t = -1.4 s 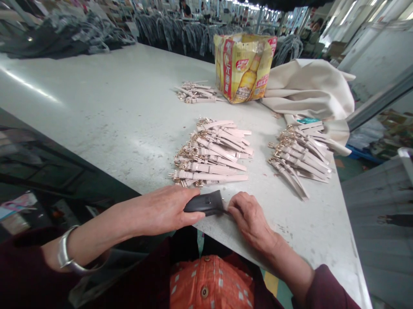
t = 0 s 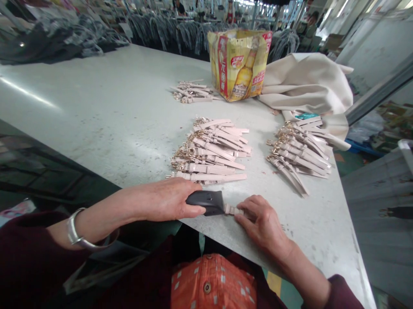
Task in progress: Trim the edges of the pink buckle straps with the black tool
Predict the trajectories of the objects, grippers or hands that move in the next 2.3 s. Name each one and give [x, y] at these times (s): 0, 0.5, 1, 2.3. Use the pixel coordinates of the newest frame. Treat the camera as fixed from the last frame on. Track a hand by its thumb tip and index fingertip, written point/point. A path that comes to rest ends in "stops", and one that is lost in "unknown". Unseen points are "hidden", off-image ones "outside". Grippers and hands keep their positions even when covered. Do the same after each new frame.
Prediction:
black electric trimmer: [206, 202] [207, 188] [221, 207] [213, 209]
pink buckle strap: [234, 210] [231, 208] [245, 214] [236, 214]
left hand: [199, 208]/[198, 207] [205, 199]/[200, 200] [218, 218]/[209, 216] [209, 221]/[201, 217]
right hand: [237, 213]/[236, 212] [238, 215]/[233, 211] [242, 222]/[236, 194] [237, 213]/[234, 217]

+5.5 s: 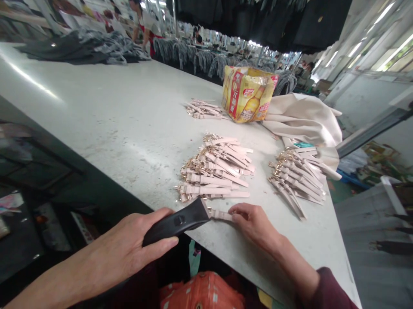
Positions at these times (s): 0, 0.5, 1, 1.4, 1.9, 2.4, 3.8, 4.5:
black electric trimmer: hidden [206, 216] [202, 217] [217, 221] [211, 221] [216, 213] [236, 222] [215, 220]
pink buckle strap: [225, 215] [229, 223] [226, 222] [237, 223] [237, 229] [237, 229] [252, 233] [238, 227]
right hand: [235, 214]/[228, 215] [231, 228]/[229, 230] [232, 222]/[231, 227] [235, 214]/[234, 219] [246, 236]/[239, 232] [245, 235]/[238, 232] [249, 241]/[244, 214] [246, 233]/[241, 230]

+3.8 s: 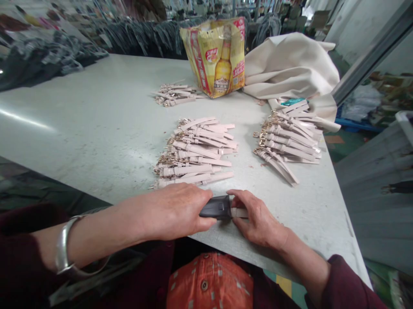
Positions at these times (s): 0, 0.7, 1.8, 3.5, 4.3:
black electric trimmer: [214, 208] [192, 211] hidden hidden [187, 214]
pink buckle strap: [238, 212] [224, 210] [222, 219] [223, 212] [227, 215]
left hand: [208, 219]/[200, 214] [188, 220]/[182, 222] unknown
right hand: [237, 220]/[226, 196] [233, 213]/[227, 211] [227, 222]/[226, 231] [229, 224]/[227, 217] [230, 222]/[229, 216]

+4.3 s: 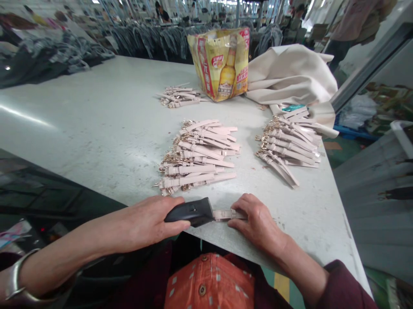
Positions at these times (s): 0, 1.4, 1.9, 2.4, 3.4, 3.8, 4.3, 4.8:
black electric trimmer: [191, 212] hidden hidden [177, 214] [184, 205] [184, 209] [192, 203] [211, 204]
pink buckle strap: [229, 215] [223, 152] hidden hidden hidden hidden hidden hidden
pink buckle strap: [197, 179] [197, 179] [194, 180] [225, 208] [214, 206] [219, 208] [220, 209] [229, 206]
right hand: [231, 221]/[231, 216] [225, 158]/[225, 154] [199, 181]/[199, 183] [235, 215]/[227, 209] [225, 213]/[217, 218] [226, 212]/[219, 210] [226, 214]/[221, 208] [228, 212]/[221, 190]

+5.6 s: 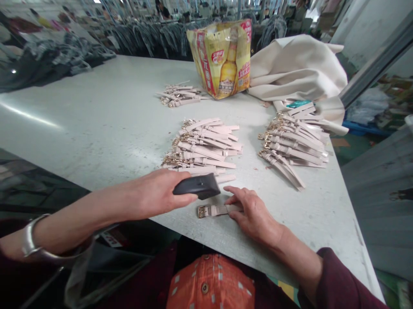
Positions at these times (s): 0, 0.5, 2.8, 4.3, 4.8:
black electric trimmer: [197, 186] [195, 206] [162, 219] [177, 213] [180, 210]
pink buckle strap: [221, 179] [221, 179] [207, 207] [212, 210] [211, 208]
left hand: [195, 199]/[190, 201] [191, 216]/[186, 217] [159, 234]/[154, 237] [175, 225]/[170, 228] [178, 222]/[170, 225]
right hand: [235, 214]/[223, 191] [234, 213]/[223, 206] [214, 209]/[212, 208] [224, 214]/[209, 210] [219, 213]/[212, 215]

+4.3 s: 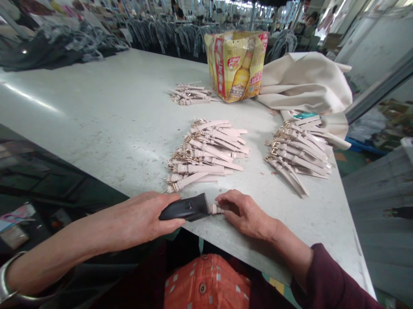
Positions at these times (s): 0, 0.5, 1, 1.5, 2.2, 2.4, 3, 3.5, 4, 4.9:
black electric trimmer: [186, 208] [189, 205] [195, 216] [194, 210] [202, 202] [198, 203] [209, 210] [218, 209] [206, 197] [199, 200]
pink buckle strap: [219, 209] [217, 207] [221, 207] [223, 208] [227, 209] [226, 210] [235, 210] [237, 211] [224, 207] [224, 210]
left hand: [185, 219]/[178, 222] [188, 216]/[179, 219] [189, 233]/[183, 232] [191, 226]/[183, 227] [197, 211]/[189, 214] [196, 211]/[186, 214] [203, 224]/[196, 224] [216, 223]/[207, 217] [205, 207]/[199, 202] [200, 210]/[193, 212]
right hand: [229, 213]/[216, 208] [225, 212]/[218, 213] [221, 210]/[219, 213] [235, 215]/[223, 213] [234, 216]/[224, 212] [234, 217]/[226, 212] [236, 218]/[228, 206] [236, 217]/[231, 202] [235, 214]/[230, 202] [239, 217]/[233, 206]

